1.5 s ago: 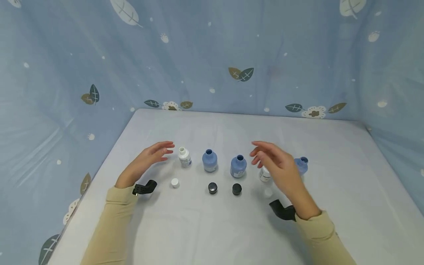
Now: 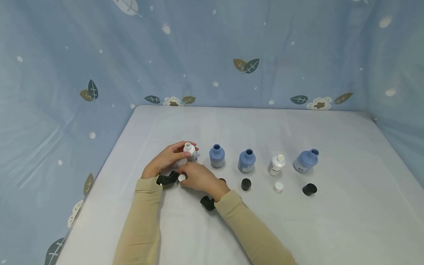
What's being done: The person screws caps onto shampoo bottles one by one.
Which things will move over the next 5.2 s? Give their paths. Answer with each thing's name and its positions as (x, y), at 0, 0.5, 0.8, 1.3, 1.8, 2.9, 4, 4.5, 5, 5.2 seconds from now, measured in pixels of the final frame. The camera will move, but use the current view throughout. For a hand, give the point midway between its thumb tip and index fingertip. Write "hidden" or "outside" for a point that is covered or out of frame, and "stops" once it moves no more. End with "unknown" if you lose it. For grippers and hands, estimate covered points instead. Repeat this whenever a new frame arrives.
small white bottle cap: (182, 177) (188, 171) (186, 164) (185, 139) (185, 143) stops
right hand: (178, 182) (183, 175) (181, 168) (180, 141) (180, 143) stops

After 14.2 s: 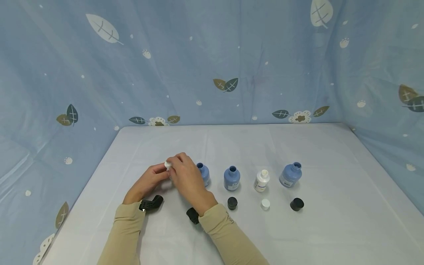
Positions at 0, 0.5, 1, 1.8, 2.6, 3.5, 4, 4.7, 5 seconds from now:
left hand: (171, 170) (171, 170) (171, 171) (172, 170) (171, 171) (171, 172) (171, 170) (172, 170) (165, 161)

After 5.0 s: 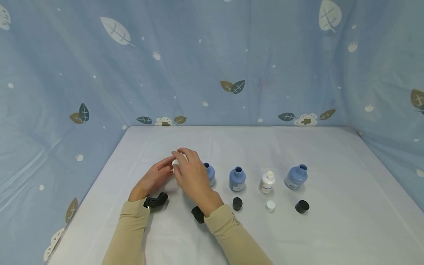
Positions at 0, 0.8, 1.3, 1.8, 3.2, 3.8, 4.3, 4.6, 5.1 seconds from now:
black bottle cap: hidden hidden (209, 205) (209, 205) (209, 205) (209, 202) (211, 200) (216, 187) (219, 169)
left hand: (172, 161) (172, 146) (182, 151) (189, 154) (209, 166) (207, 167) (207, 167) (210, 169) (212, 169)
right hand: (172, 159) (191, 138) (194, 145) (208, 158) (206, 208) (207, 210) (209, 203) (213, 190) (214, 166)

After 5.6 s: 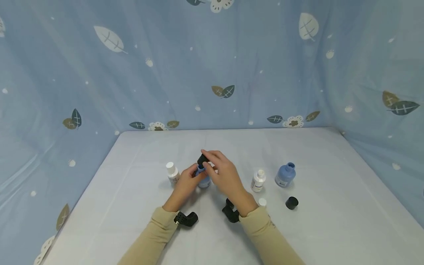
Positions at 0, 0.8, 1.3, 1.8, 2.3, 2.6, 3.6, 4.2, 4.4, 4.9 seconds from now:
right hand: (201, 157) (198, 162) (198, 164) (198, 164) stops

